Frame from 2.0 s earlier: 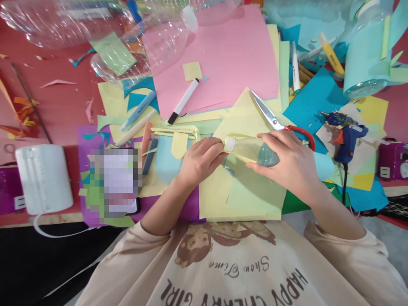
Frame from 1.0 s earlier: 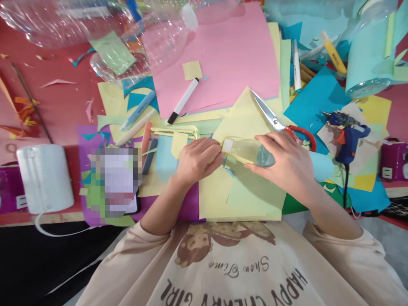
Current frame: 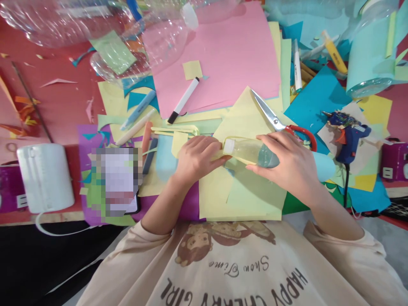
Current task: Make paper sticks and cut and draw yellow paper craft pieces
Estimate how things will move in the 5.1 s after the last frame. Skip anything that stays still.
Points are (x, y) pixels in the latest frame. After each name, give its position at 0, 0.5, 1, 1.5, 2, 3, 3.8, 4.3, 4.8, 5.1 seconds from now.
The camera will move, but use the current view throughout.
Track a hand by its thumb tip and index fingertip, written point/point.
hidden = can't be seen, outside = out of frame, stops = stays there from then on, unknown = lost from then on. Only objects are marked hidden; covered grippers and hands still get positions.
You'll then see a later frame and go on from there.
clear bottle wrapped in light blue paper: (279, 156) (280, 157) (280, 158) (280, 167) (281, 168) (282, 170) (286, 179) (287, 177) (286, 163) (282, 155)
wide pale yellow paper strip: (224, 144) (225, 145) (224, 148) (224, 160) (226, 163) (227, 169) (234, 177) (234, 174) (229, 157) (224, 148)
left hand: (230, 155)/(220, 152) (224, 151)/(221, 155) (220, 153)/(218, 159) (226, 154)/(227, 149) (228, 158)/(229, 154) (229, 159)/(231, 159) (232, 171)/(234, 166) (231, 163)/(234, 163) (223, 152)/(221, 156) (222, 147)/(218, 152)
right hand: (250, 161)/(256, 142) (252, 161)/(258, 141) (252, 164)/(258, 144) (253, 173)/(257, 151) (254, 174)/(259, 154) (253, 176)/(259, 155) (265, 188)/(270, 166) (263, 188)/(269, 163) (260, 168)/(263, 145) (256, 158)/(256, 139)

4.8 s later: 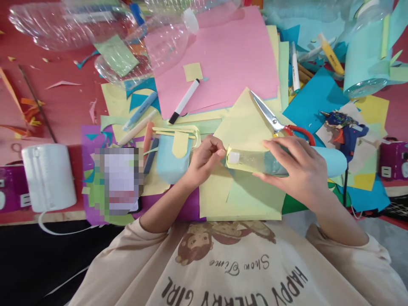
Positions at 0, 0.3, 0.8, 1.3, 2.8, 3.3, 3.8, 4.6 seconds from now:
clear bottle wrapped in light blue paper: (285, 162) (281, 154) (277, 151) (275, 151) (278, 153) stops
wide pale yellow paper strip: (228, 156) (223, 147) (221, 146) (221, 145) (223, 148) (225, 147) stops
left hand: (223, 151)/(221, 155) (222, 146)/(218, 152) (220, 141)/(216, 152) (220, 143)/(215, 151) (218, 143)/(221, 148) (225, 141)/(218, 149) (222, 142)/(218, 152) (229, 153)/(223, 133)
right hand: (259, 166)/(262, 144) (255, 158)/(255, 139) (250, 156)/(253, 137) (249, 155)/(251, 137) (253, 157)/(254, 138) (255, 157)/(256, 137) (257, 158)/(257, 139) (252, 161)/(252, 140)

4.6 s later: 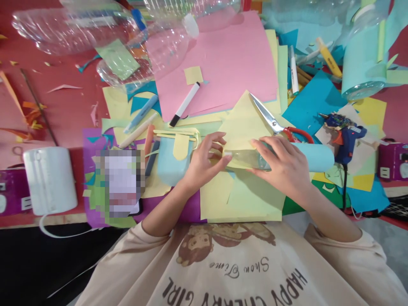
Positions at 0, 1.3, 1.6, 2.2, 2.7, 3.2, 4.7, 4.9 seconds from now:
clear bottle wrapped in light blue paper: (279, 156) (256, 57) stops
wide pale yellow paper strip: (227, 150) (226, 156) (232, 153) (234, 146) (235, 143) (234, 140) (237, 142) (241, 144)
scissors with red and yellow handles: (277, 128) (276, 126) (278, 129) (279, 117) (278, 113) stops
white marker with black tip: (187, 102) (187, 102) (187, 102) (187, 102) (187, 102) (188, 100) (281, 138) (276, 140)
black marker cap: (174, 121) (174, 121) (174, 121) (174, 121) (174, 121) (177, 118) (171, 130) (171, 130)
left hand: (230, 155)/(223, 136) (220, 149)/(217, 148) (223, 150)/(229, 146) (223, 155)/(232, 142) (224, 147)/(233, 137) (187, 112)/(182, 109) (234, 153)/(236, 132) (237, 156)/(239, 134)
right hand: (252, 163)/(252, 142) (273, 128)/(276, 119) (274, 137)/(279, 129) (277, 126)/(277, 120) (251, 140)/(244, 137) (252, 144)/(250, 149) (271, 131)/(264, 131) (261, 133)/(258, 137)

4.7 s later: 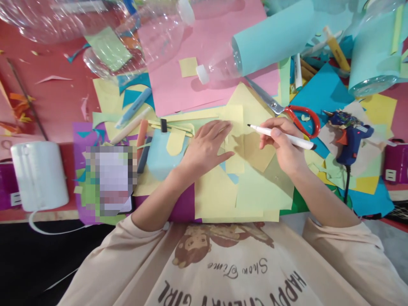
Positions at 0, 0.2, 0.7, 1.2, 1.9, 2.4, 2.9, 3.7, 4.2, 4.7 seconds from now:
white marker with black tip: (280, 137) (276, 139) (266, 140) (262, 143) (262, 143) (259, 146) (259, 146) (265, 146) (263, 147) (264, 143)
left hand: (231, 152)/(234, 129) (235, 154)/(237, 131) (236, 156)/(232, 123) (237, 156)/(231, 116) stops
right hand: (270, 128)/(263, 129) (259, 131)/(257, 135) (248, 132)/(255, 140) (244, 137)/(251, 144) (243, 138)/(251, 146) (239, 143)/(246, 148) (240, 144)/(248, 150) (246, 142)/(254, 151) (244, 145)/(252, 152) (245, 138)/(250, 145)

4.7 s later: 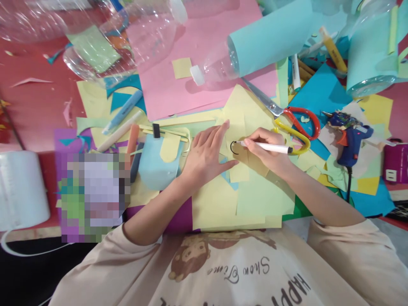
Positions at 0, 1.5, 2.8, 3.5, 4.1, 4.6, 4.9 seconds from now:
wide pale yellow paper strip: (238, 146) (238, 146) (238, 146) (238, 146) (237, 143) (233, 138) (236, 140)
white marker with black tip: (265, 146) (269, 146) (269, 153) (270, 153) (271, 151) (270, 150) (263, 152)
left hand: (235, 160)/(229, 121) (235, 161)/(230, 121) (232, 158)/(231, 121) (234, 158)/(230, 121) (233, 156)/(232, 130) (229, 156)/(231, 127) (228, 157)/(234, 128)
right hand: (244, 142)/(249, 149) (250, 140)/(263, 151) (247, 149)/(259, 159) (250, 147)/(263, 158) (252, 144)/(247, 143) (253, 143)/(252, 147) (244, 148)/(250, 152)

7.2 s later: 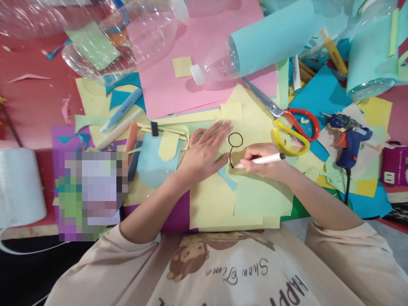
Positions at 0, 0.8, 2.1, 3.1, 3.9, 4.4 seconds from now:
white marker with black tip: (259, 162) (261, 161) (272, 152) (265, 152) (270, 153) (276, 148)
left hand: (226, 152)/(233, 128) (226, 151)/(232, 127) (225, 151)/(232, 126) (231, 156)/(230, 126) (79, 166)/(45, 136) (116, 153)/(91, 125)
right hand: (239, 163)/(251, 168) (243, 163)/(257, 167) (253, 152)/(260, 159) (245, 148)/(247, 152) (250, 146)/(241, 141) (260, 141)/(250, 135)

